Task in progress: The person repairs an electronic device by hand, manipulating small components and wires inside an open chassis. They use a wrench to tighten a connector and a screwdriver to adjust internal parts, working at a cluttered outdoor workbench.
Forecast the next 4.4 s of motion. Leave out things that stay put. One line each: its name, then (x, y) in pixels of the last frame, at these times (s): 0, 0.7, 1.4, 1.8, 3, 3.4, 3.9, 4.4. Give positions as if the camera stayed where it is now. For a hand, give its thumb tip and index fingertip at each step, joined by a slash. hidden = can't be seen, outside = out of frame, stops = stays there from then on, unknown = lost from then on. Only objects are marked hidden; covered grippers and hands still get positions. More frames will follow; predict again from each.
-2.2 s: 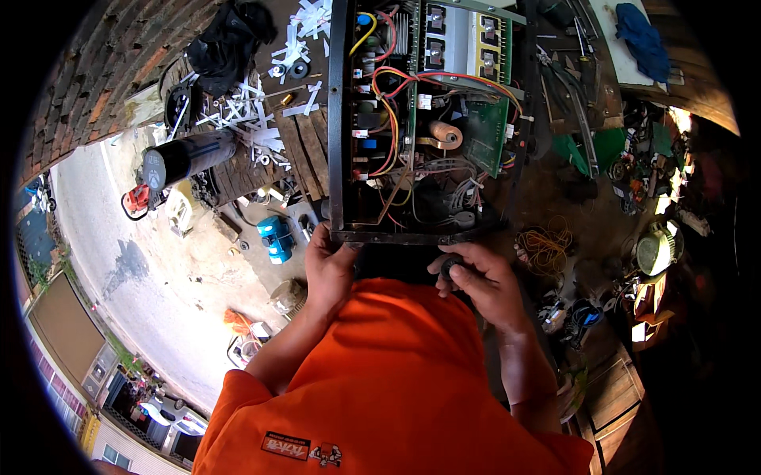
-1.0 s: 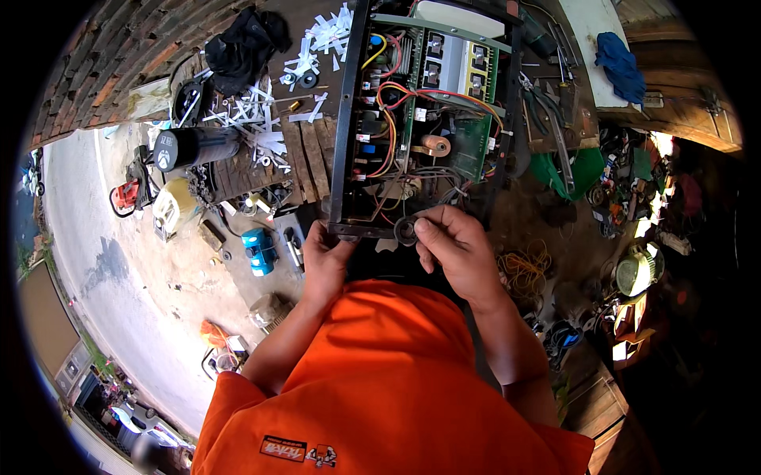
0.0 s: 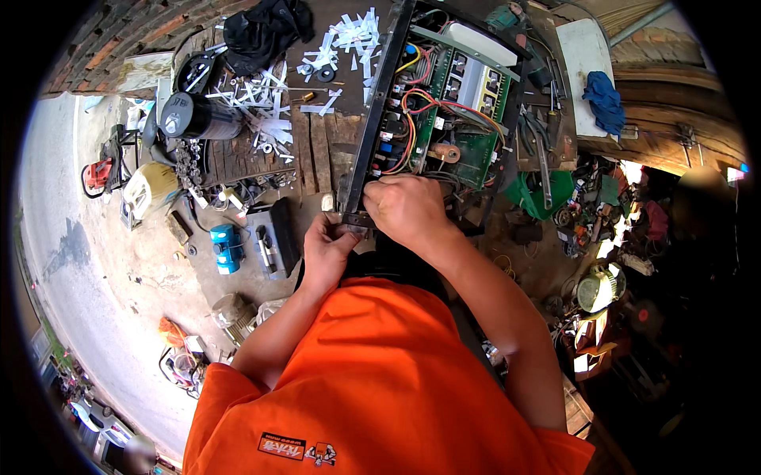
silver metal ring nut: hidden hidden (419, 231) (382, 272) (389, 264) (380, 268) hidden hidden
left hand: (358, 232)/(348, 221) (359, 227)/(347, 221) (333, 255)/(317, 233) (372, 287)/(377, 262) (377, 276)/(377, 269) (367, 278)/(367, 264) (284, 169)/(281, 167) (303, 140)/(309, 130)
right hand: (374, 196)/(379, 202) (447, 189)/(431, 184) (435, 233)/(410, 209) (405, 271)/(369, 254) (418, 295)/(408, 257) (408, 303)/(399, 261) (377, 281)/(377, 262) (351, 276)/(355, 266)

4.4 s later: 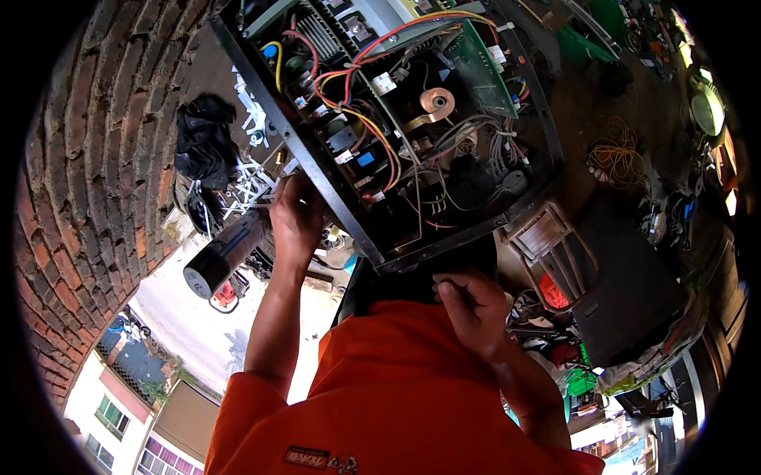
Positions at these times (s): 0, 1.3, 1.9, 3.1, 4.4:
left hand: (313, 191)/(310, 179) (396, 300)/(369, 268) (400, 307)/(373, 290) (362, 293)/(348, 264) (288, 249)/(281, 236)
right hand: (441, 291)/(440, 277) (384, 307)/(381, 303) (417, 294)/(415, 291) (371, 267)/(370, 265) (413, 265)/(407, 270)

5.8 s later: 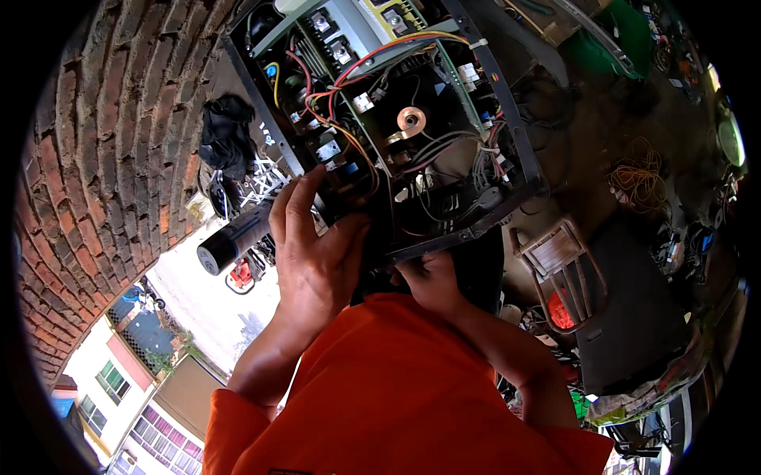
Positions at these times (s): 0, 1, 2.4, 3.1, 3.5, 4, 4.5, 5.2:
left hand: (353, 229)/(355, 216) (347, 219)/(353, 199) (355, 221)/(358, 210) (348, 218)/(344, 216) (348, 220)/(346, 219) (341, 238)/(343, 222) (347, 247)/(345, 238) (375, 260)/(373, 226)
right hand: (393, 257)/(389, 257) (373, 260)/(375, 266) (378, 259)/(376, 262) (388, 250)/(387, 251) (381, 246)/(383, 252) stops

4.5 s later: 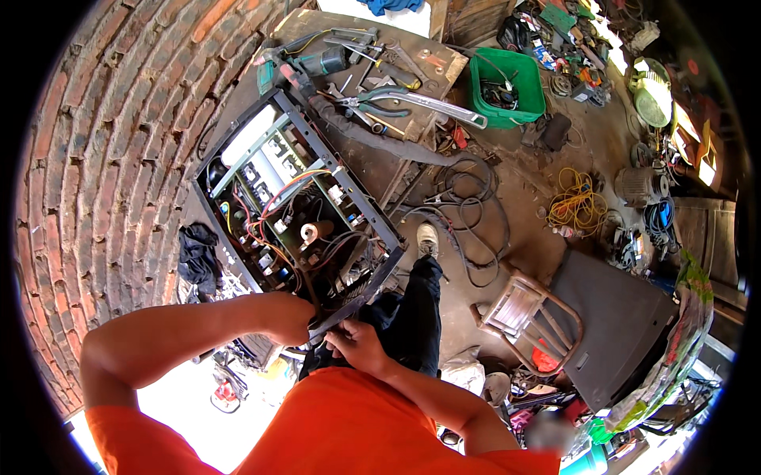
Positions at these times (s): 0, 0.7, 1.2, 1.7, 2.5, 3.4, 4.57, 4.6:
left hand: (295, 333)/(295, 329) (316, 338)/(312, 315) (310, 347)/(312, 330) (316, 349)/(316, 336) (318, 349)/(314, 328) (341, 343)/(345, 339) (342, 349)/(337, 341) (342, 350)/(336, 343)
right hand: (326, 333)/(330, 338) (331, 332)/(333, 337) (341, 336)/(339, 336) (342, 338)/(342, 341) (335, 335)/(334, 334) (351, 334)/(353, 333) (463, 79)/(461, 71) (459, 79)/(456, 69)

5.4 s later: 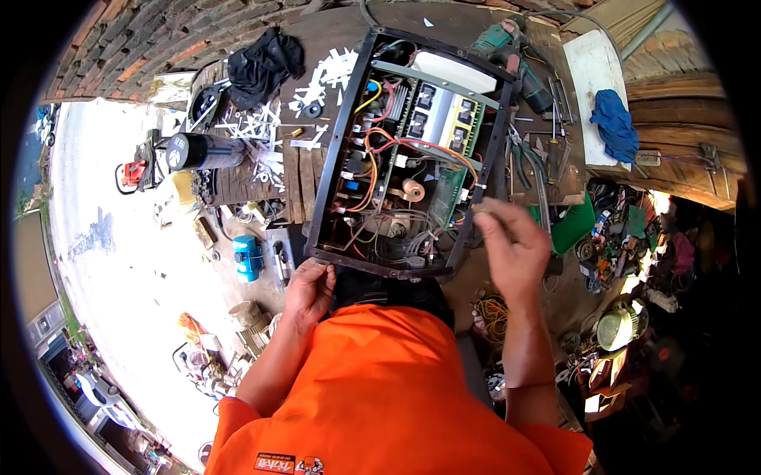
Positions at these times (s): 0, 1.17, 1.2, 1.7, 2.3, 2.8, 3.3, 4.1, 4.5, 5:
left hand: (321, 261)/(321, 259) (340, 256)/(347, 254) (340, 256)/(347, 254) (342, 256)/(346, 257) (331, 256)/(330, 258) stops
right hand: (482, 215)/(487, 205) (364, 228)/(365, 232) (364, 229)/(366, 232) (362, 236)/(370, 237) (350, 238)/(354, 236) (345, 236)/(347, 230) (343, 238)/(348, 238) (353, 244)/(347, 238) (349, 240)/(348, 238) (357, 238)/(353, 231)

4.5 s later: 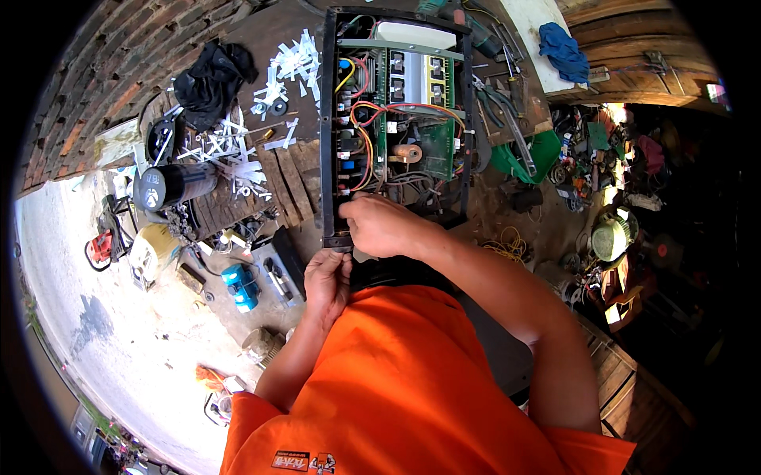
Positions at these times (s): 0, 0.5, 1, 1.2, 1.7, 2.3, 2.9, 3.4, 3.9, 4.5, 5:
left hand: (336, 248)/(337, 249) (336, 247)/(339, 250) (337, 249)/(339, 251) (336, 251)/(339, 251) (337, 252)/(337, 250) (338, 254)/(338, 252) (355, 231)/(362, 229) (355, 225)/(361, 224) (354, 228)/(361, 226) (356, 224)/(363, 224) (355, 220)/(363, 223)
right hand: (355, 223)/(352, 223) (363, 219)/(355, 214) (386, 205)/(379, 204) (383, 221)/(378, 223) (359, 213)/(356, 213) (362, 218)/(345, 214) (377, 202)/(355, 196) (375, 204)/(357, 199) (381, 196)/(360, 195) (375, 192)/(360, 191) (375, 189)/(359, 189)

